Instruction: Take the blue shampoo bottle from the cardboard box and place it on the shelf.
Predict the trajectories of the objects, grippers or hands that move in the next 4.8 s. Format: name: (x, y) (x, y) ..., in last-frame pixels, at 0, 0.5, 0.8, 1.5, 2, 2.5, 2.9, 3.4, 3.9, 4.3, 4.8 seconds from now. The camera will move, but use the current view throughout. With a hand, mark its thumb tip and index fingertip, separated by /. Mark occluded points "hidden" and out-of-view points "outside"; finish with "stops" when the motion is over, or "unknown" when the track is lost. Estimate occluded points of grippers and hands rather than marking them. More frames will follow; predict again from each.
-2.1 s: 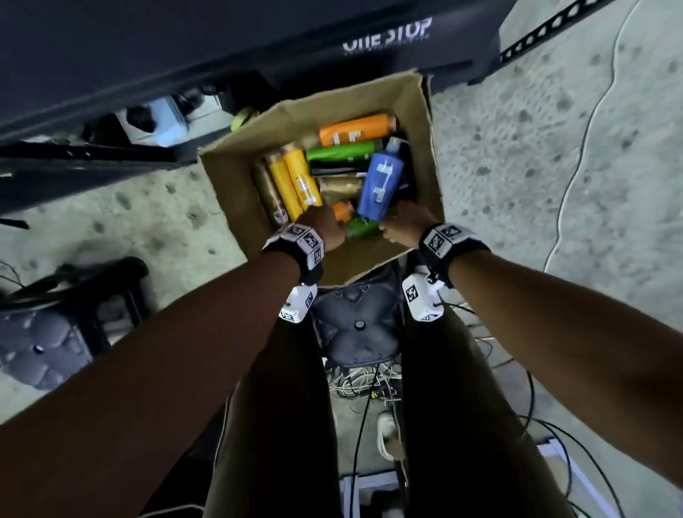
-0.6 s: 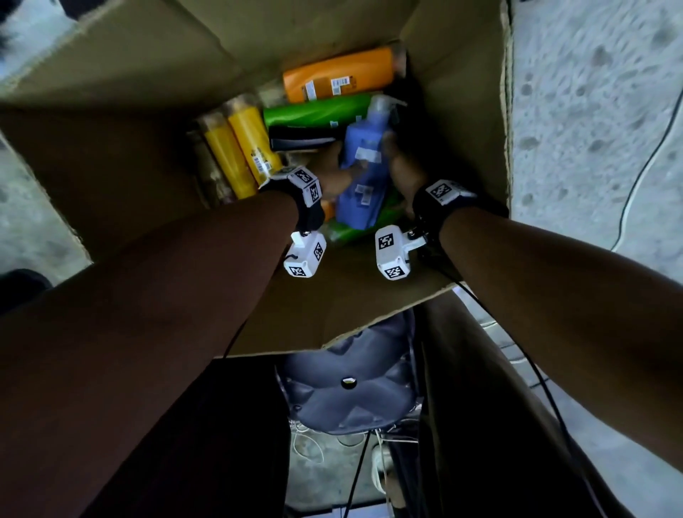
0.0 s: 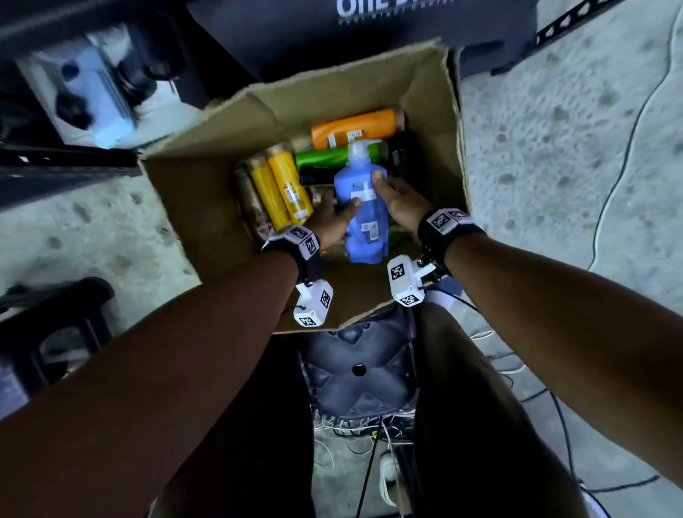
blue pump shampoo bottle: (363, 207) (356, 252) (364, 304) (500, 493) hidden hidden hidden hidden hidden hidden hidden
left hand: (360, 198)/(348, 193) (347, 228)/(335, 219) (356, 269)/(337, 266) (529, 457)/(445, 346) unknown
right hand: (374, 173)/(361, 187) (368, 225)/(360, 220) (375, 268)/(369, 272) (623, 454)/(533, 411) unknown

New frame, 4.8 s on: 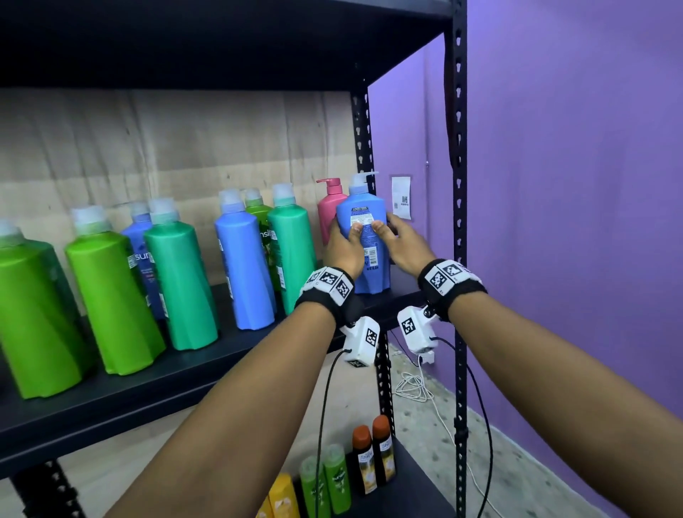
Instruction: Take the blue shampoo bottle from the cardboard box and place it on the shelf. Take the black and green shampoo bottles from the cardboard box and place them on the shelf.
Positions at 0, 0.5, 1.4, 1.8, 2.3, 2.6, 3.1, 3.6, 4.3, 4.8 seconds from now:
left hand: (357, 221)/(348, 217) (355, 229)/(346, 219) (363, 321)/(365, 310) (323, 426)/(318, 433) outside outside outside outside outside outside
right hand: (375, 220)/(373, 218) (370, 232)/(374, 220) (387, 308)/(386, 309) (366, 398)/(368, 401) outside outside outside outside outside outside

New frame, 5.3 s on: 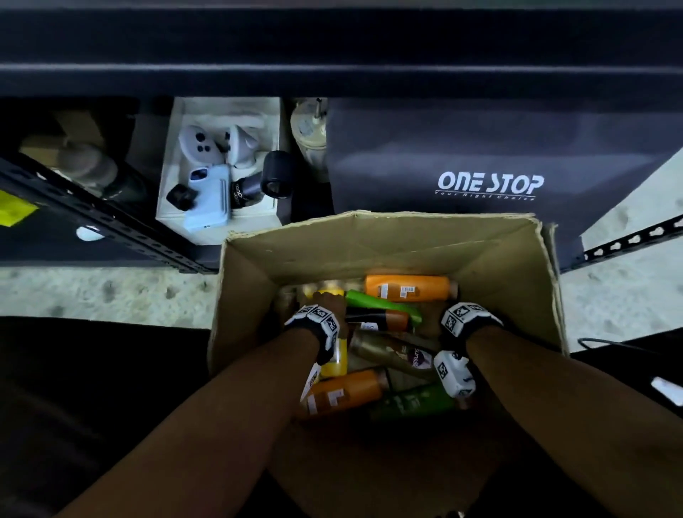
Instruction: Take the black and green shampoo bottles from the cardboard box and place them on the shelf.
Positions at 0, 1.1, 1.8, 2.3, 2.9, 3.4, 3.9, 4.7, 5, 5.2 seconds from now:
black shampoo bottle with orange cap: (371, 320) (342, 233) hidden hidden hidden hidden hidden outside hidden hidden
green shampoo bottle: (382, 305) (477, 331) hidden hidden hidden hidden hidden hidden hidden hidden
left hand: (342, 330)/(335, 309) (385, 238)/(357, 206) outside unknown
right hand: (407, 330)/(408, 299) (472, 235)/(500, 190) unknown

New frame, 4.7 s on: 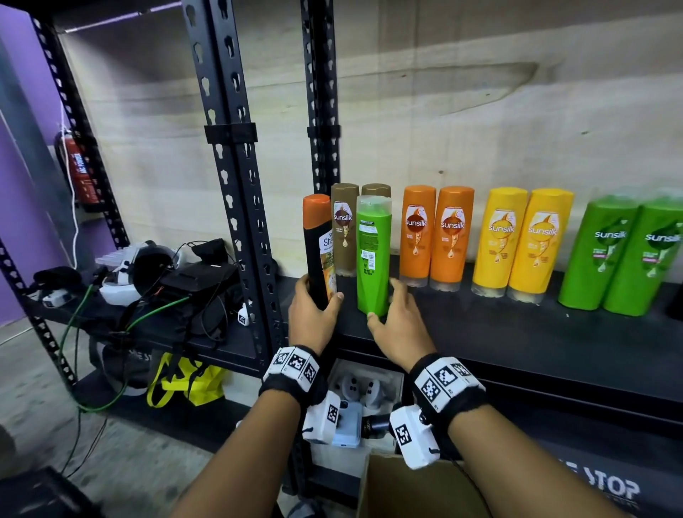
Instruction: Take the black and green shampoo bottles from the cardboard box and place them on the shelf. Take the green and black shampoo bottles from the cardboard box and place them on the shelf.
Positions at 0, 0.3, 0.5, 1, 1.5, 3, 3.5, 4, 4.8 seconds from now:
left hand: (338, 293)/(313, 279) (340, 305)/(306, 287) (350, 310)/(335, 297) (463, 404)/(453, 412) outside unknown
right hand: (371, 316)/(388, 281) (374, 336)/(377, 307) (403, 358)/(397, 343) (483, 438)/(475, 437) outside outside outside outside outside

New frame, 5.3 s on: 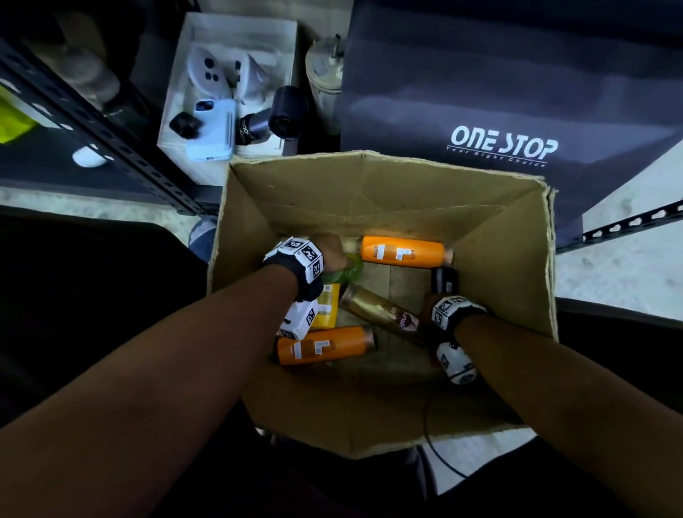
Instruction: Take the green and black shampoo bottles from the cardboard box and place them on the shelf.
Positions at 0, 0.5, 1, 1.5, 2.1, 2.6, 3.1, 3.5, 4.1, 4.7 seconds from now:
green shampoo bottle: (344, 268) (345, 270) (344, 271) (344, 270) (345, 270) (345, 269) (351, 256) (348, 253) (350, 251) (357, 250)
black shampoo bottle with orange cap: (444, 284) (444, 284) (444, 284) (444, 284) (444, 284) (420, 296) (400, 303) (399, 296) (397, 296) (389, 264)
left hand: (353, 259)/(334, 249) (353, 261)/(335, 249) (355, 258)/(336, 255) (355, 258)/(335, 257) (362, 256)/(337, 263) (372, 247)/(354, 255) (369, 267)/(361, 249) (363, 269)/(355, 244) (357, 277)/(353, 236) (365, 270)/(354, 232)
right hand: (422, 319)/(432, 303) (425, 321)/(424, 291) (427, 319)/(423, 291) (421, 308)/(423, 276) (417, 321)/(439, 276) (410, 316)/(433, 302) (416, 305)/(436, 286) (408, 325)/(422, 308) (397, 316)/(414, 306) (384, 283)/(398, 251)

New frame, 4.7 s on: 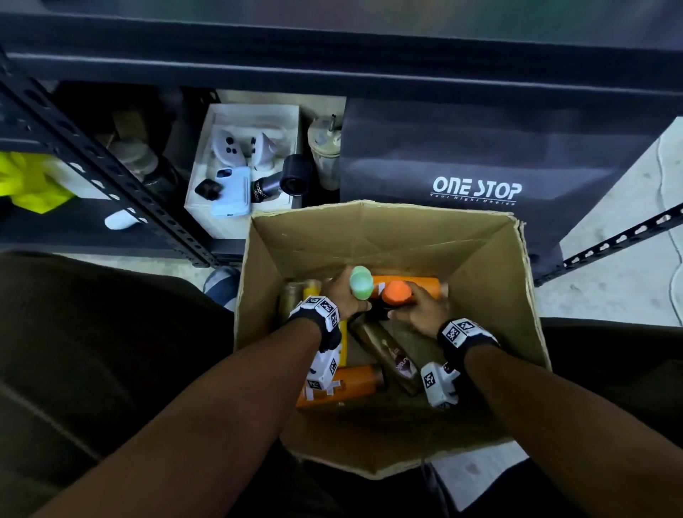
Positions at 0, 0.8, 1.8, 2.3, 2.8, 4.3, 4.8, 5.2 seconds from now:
green shampoo bottle: (361, 287) (357, 285) (310, 152) hidden outside outside outside outside
black shampoo bottle with orange cap: (391, 300) (390, 293) (411, 165) outside outside outside outside outside
left hand: (370, 305)/(357, 271) (367, 288)/(348, 250) (337, 117)/(309, 91) unknown
right hand: (388, 315)/(398, 286) (386, 294)/(394, 276) (403, 155)/(410, 118) outside unknown

